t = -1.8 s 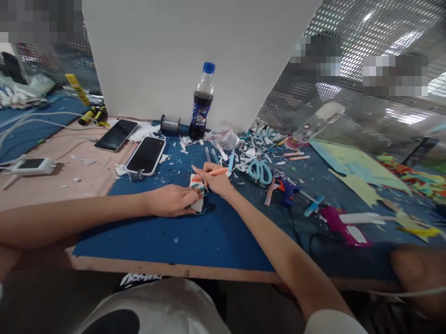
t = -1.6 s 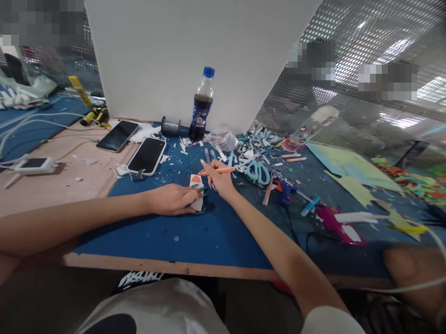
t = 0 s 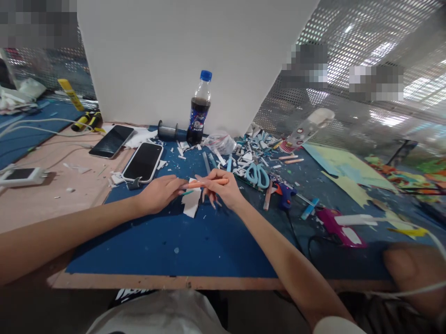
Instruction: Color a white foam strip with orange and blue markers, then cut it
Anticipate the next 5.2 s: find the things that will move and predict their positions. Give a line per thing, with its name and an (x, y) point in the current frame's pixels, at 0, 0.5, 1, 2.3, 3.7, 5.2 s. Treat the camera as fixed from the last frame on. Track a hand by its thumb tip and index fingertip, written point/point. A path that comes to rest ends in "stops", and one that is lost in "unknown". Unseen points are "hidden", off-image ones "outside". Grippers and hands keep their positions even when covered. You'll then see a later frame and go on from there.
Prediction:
orange marker: (206, 184) (191, 197) (197, 189) (228, 165) hidden hidden
left hand: (182, 189)/(186, 186) (177, 198)/(177, 201) (182, 193)/(183, 189) (179, 210)/(189, 174) (189, 200)/(186, 180) (189, 196)/(185, 181)
right hand: (204, 181)/(206, 185) (197, 193)/(201, 204) (199, 188)/(199, 197) (227, 168)/(231, 172) (212, 174)/(214, 168) (211, 174)/(217, 157)

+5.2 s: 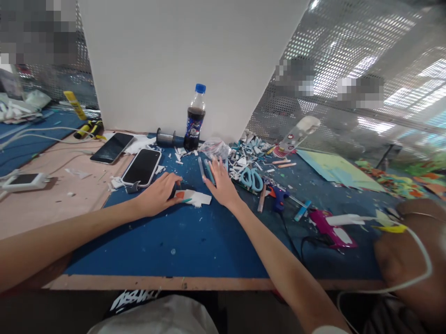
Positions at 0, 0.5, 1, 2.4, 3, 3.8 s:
teal marker: (208, 171) (208, 171) (206, 172) (199, 200) (266, 181) (231, 190)
left hand: (185, 198)/(182, 185) (184, 198)/(182, 184) (184, 197)/(182, 185) (181, 200)/(178, 199) (166, 181)/(167, 188) (181, 208)/(180, 194)
right hand: (206, 177)/(212, 161) (208, 179)/(206, 167) (208, 182)/(210, 163) (190, 189)/(196, 200) (262, 177)/(261, 190) (225, 176)/(225, 191)

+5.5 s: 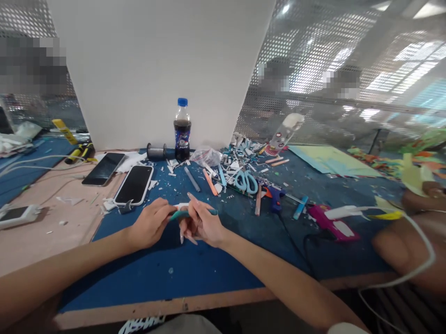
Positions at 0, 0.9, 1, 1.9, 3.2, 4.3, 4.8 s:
teal marker: (193, 213) (192, 185) stops
white marker with dark blue end: hidden (174, 173) (170, 177) (185, 228) (177, 180) (174, 183) (164, 178)
left hand: (171, 213)/(177, 213) (181, 175)/(180, 166) (176, 181)/(176, 171) (165, 225)/(162, 225) (167, 214)/(160, 219) (168, 218)/(160, 222) (169, 216)/(163, 211)
right hand: (194, 196)/(196, 218) (203, 159)/(205, 153) (204, 159)/(205, 154) (189, 206)/(184, 205) (179, 191)/(189, 197) (177, 193)/(189, 202) (182, 192)/(185, 199)

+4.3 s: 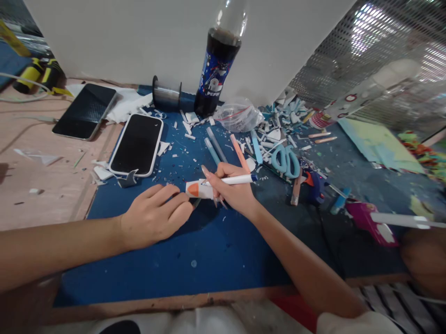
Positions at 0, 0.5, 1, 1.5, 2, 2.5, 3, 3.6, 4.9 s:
white marker with dark blue end: (233, 180) (245, 192) (223, 194) (216, 216) (230, 196) (211, 144) (214, 143) stops
light blue marker: (256, 148) (256, 148) (256, 148) (256, 148) (256, 148) (261, 144) (269, 136) (248, 284) (237, 179)
left hand: (190, 206)/(181, 213) (193, 205)/(184, 197) (190, 211)/(197, 193) (179, 214)/(204, 212) (189, 199)/(214, 181) (215, 163)/(215, 148) (229, 170)/(236, 144) (192, 328)/(169, 290) (186, 213)/(176, 220)
right hand: (206, 173)/(221, 188) (227, 185)/(227, 193) (219, 179)/(214, 186) (211, 200)/(213, 234) (225, 186)/(221, 215) (254, 144)/(256, 130) (292, 145)/(255, 159) unknown

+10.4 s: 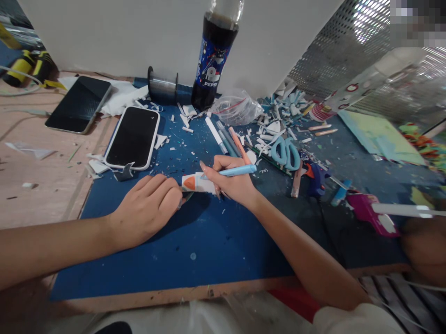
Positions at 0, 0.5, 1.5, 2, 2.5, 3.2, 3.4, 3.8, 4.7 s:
right hand: (202, 167)/(223, 180) (204, 172)/(224, 183) (201, 178)/(223, 188) (200, 180)/(220, 188) (206, 170)/(229, 182) (201, 170)/(219, 184) (201, 172)/(219, 185) (200, 175)/(219, 186) (200, 178)/(222, 188)

